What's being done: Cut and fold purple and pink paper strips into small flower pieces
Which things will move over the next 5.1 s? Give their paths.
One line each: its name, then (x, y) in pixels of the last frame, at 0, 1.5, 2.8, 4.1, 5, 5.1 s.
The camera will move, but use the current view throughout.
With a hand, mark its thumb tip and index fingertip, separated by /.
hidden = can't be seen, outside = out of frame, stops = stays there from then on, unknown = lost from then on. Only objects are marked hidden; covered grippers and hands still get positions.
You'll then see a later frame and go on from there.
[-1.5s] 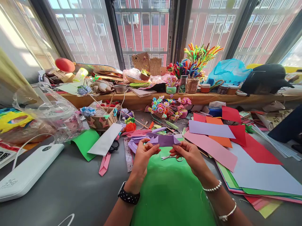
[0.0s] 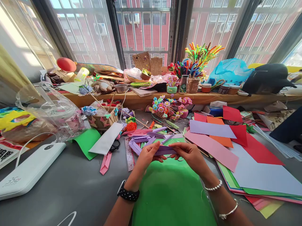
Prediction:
folded purple paper strip: (165, 150) (166, 150) (166, 151) (165, 151) (170, 159) (170, 158)
left hand: (162, 142)/(166, 147) (164, 144)/(164, 148) (166, 148)/(166, 148) (164, 146)/(160, 140) (171, 156)/(165, 143) (171, 156)/(166, 143)
right hand: (173, 148)/(168, 146) (173, 150)/(166, 147) (169, 149)/(167, 149) (168, 150)/(167, 155) stops

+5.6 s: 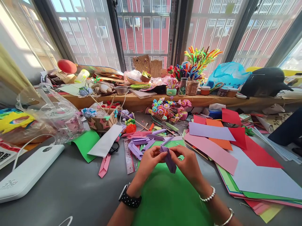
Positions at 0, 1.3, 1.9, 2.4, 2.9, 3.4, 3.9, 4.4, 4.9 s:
folded purple paper strip: (168, 159) (165, 149) (163, 149) (163, 151) (165, 149) (168, 157) (167, 159) (167, 155) (166, 154)
left hand: (169, 154)/(167, 151) (166, 148)/(169, 149) (163, 147)/(166, 146) (163, 147)/(165, 148) (164, 148)/(165, 147) (168, 157)/(168, 156) (168, 156)/(168, 156) (166, 153)/(164, 152) (164, 151)/(163, 150)
right hand: (170, 152)/(166, 153) (169, 153)/(164, 143) (163, 160)/(161, 142) (162, 159)/(161, 143) (166, 155)/(166, 156) (168, 161)/(166, 163) (167, 160)/(167, 163) (170, 152)/(171, 157) (171, 151)/(171, 155)

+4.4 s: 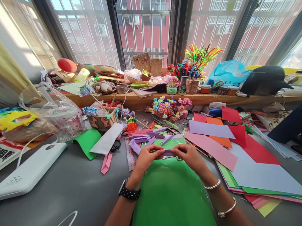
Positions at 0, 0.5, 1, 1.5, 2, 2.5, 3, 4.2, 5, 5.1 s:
folded purple paper strip: (168, 153) (167, 152) (166, 150) (166, 149) (166, 149) (165, 149) (165, 145) (171, 156) stops
left hand: (166, 151)/(165, 150) (164, 149)/(163, 148) (163, 146)/(161, 147) (163, 145)/(162, 147) (161, 143)/(162, 146) (161, 144)/(161, 148) (165, 146)/(165, 146) (173, 153)/(174, 156) (174, 155)/(172, 161) (174, 155)/(172, 162)
right hand: (171, 149)/(172, 155) (172, 148)/(171, 153) (172, 147)/(171, 151) (173, 146)/(172, 150) (172, 146)/(172, 150) (172, 146)/(172, 149) (173, 144)/(171, 149) (173, 145)/(170, 149) (171, 147)/(171, 152) (171, 147)/(171, 152)

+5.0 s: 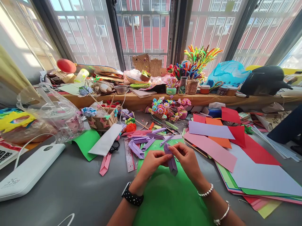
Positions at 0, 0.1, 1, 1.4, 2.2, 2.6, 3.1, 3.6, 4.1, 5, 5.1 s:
folded purple paper strip: (170, 158) (170, 159) (170, 161) (170, 162) (170, 161) (163, 153) (164, 154) (164, 157) (163, 154) (161, 152) (161, 152)
left hand: (173, 155)/(171, 162) (173, 155)/(171, 162) (173, 157)/(170, 165) (172, 158)/(169, 167) (174, 160)/(171, 166) (165, 149)/(161, 157) (166, 150)/(162, 157) (167, 154)/(160, 147) (165, 150)/(157, 144) (165, 150)/(155, 142) (165, 149)/(155, 141)
right hand: (170, 147)/(170, 153) (170, 148)/(170, 153) (168, 149)/(168, 155) (169, 148)/(169, 156) (171, 148)/(170, 157) (166, 151)/(168, 161) (165, 152)/(169, 162) (164, 158)/(166, 163) (163, 156)/(166, 163) (160, 155)/(164, 163) (161, 154)/(165, 163)

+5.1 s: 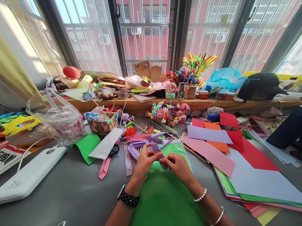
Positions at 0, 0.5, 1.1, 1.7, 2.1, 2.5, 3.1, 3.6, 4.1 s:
left hand: (163, 153)/(154, 145) (162, 152)/(155, 145) (159, 149)/(153, 144) (162, 154)/(159, 152) (161, 152)/(159, 151) (161, 156)/(161, 152) (162, 156)/(164, 154) (161, 157)/(163, 156) (161, 158)/(165, 158)
right hand: (160, 158)/(163, 168) (166, 154)/(165, 156) (166, 157)/(159, 154) (166, 157)/(164, 156) (166, 159)/(161, 154) (169, 157)/(165, 156) (169, 156)/(168, 159) stops

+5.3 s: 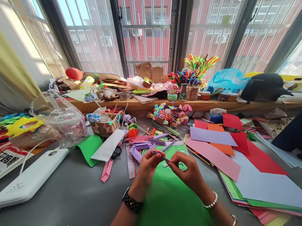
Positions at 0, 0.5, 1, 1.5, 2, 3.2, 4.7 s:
folded purple paper strip: (164, 158) (164, 155) (166, 157) (170, 164) (168, 159) (170, 156) (167, 155)
left hand: (161, 154)/(160, 153) (166, 155)/(165, 155) (167, 157)/(166, 156) (168, 165)/(172, 166) (162, 159)/(164, 161) (162, 157)/(165, 156) (160, 156)/(162, 158)
right hand: (169, 162)/(172, 169) (168, 160)/(170, 166) (169, 160)/(173, 166) (172, 165)/(173, 168) (173, 160)/(175, 163) (177, 158)/(176, 158) (174, 157)/(175, 158)

